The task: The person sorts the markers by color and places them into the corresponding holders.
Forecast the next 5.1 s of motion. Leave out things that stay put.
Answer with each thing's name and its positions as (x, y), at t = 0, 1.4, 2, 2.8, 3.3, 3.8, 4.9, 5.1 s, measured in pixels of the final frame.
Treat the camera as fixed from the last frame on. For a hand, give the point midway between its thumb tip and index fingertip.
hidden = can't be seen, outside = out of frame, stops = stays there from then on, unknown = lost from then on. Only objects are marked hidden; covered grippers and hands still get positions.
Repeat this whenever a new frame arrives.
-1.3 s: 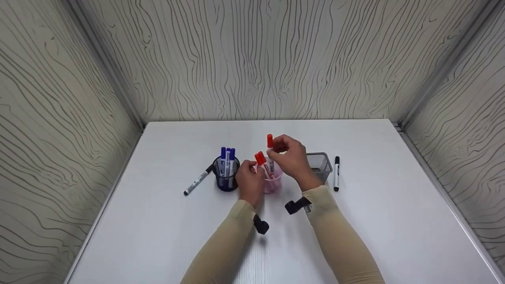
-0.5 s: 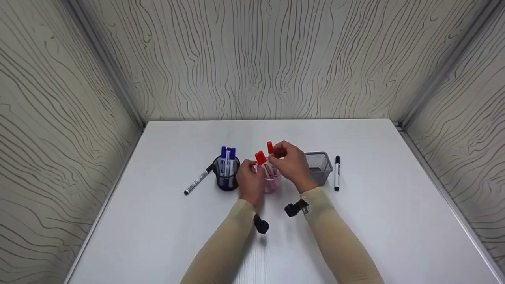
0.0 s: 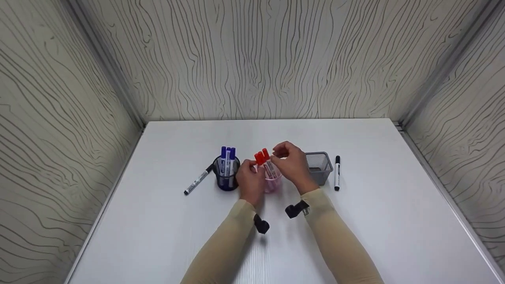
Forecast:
left hand: (266, 172) (264, 173) (249, 169) (227, 171) (209, 176) (201, 185) (201, 191) (200, 191)
right hand: (279, 160) (294, 158) (314, 155) (330, 156) (333, 159) stops

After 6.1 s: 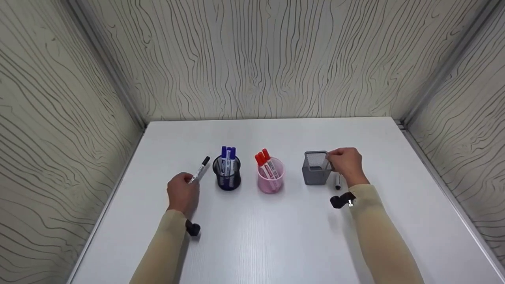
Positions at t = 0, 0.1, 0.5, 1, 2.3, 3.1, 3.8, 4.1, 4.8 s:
black-capped marker: (200, 170) (200, 170) (200, 167) (202, 163) (207, 156) (214, 153) (219, 152) (223, 150) (231, 149)
left hand: (201, 186) (201, 186) (202, 183) (204, 179) (209, 170) (216, 167) (221, 166) (225, 165) (233, 163)

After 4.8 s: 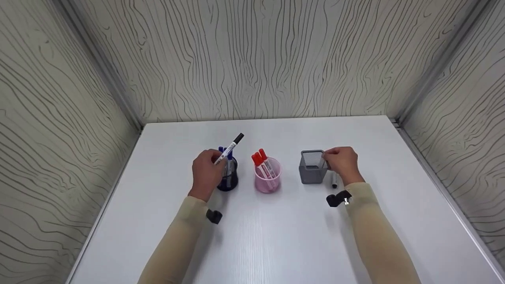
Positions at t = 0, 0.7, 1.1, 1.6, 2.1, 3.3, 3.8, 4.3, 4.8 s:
black-capped marker: (228, 150) (240, 149) (246, 149) (254, 151) (263, 153) (283, 159) (293, 161) (298, 163) (300, 164)
left hand: (230, 164) (241, 162) (247, 162) (254, 163) (263, 164) (282, 168) (291, 169) (297, 170) (300, 171)

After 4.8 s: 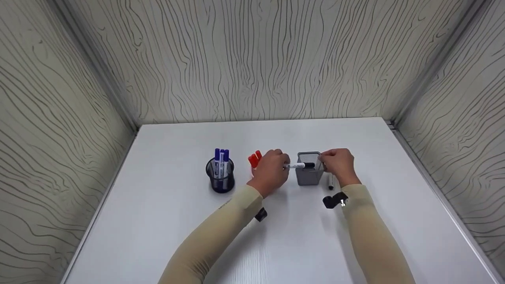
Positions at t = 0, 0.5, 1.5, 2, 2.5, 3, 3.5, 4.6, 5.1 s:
black-capped marker: (297, 166) (298, 167) (303, 168) (305, 168) (307, 168) (307, 167) (307, 165) stops
left hand: (296, 173) (298, 174) (303, 174) (307, 173) (311, 171) (313, 165) (310, 165) (305, 166) (306, 167)
right hand: (326, 163) (326, 163) (325, 164) (326, 164) (326, 164) (325, 164) (325, 164) (334, 158) (345, 158)

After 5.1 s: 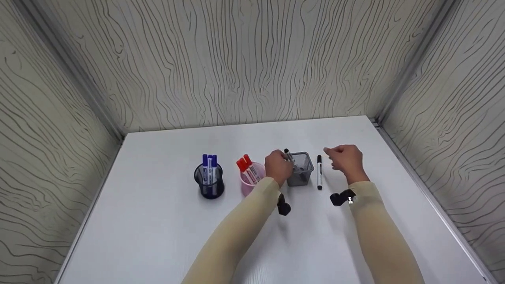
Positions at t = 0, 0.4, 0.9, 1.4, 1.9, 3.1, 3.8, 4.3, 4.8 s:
right hand: (332, 157) (338, 159) (340, 162) (339, 166) (338, 170) (330, 177) (327, 179) stops

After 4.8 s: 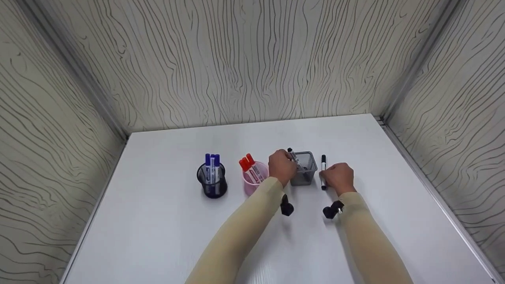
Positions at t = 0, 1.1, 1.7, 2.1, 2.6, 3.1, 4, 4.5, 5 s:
black-capped marker: (324, 172) (323, 163) (322, 153) (321, 148) (316, 142) (313, 140) (305, 139) (302, 140) (300, 143)
right hand: (330, 182) (329, 170) (328, 161) (327, 156) (323, 149) (319, 148) (312, 148) (309, 149) (306, 152)

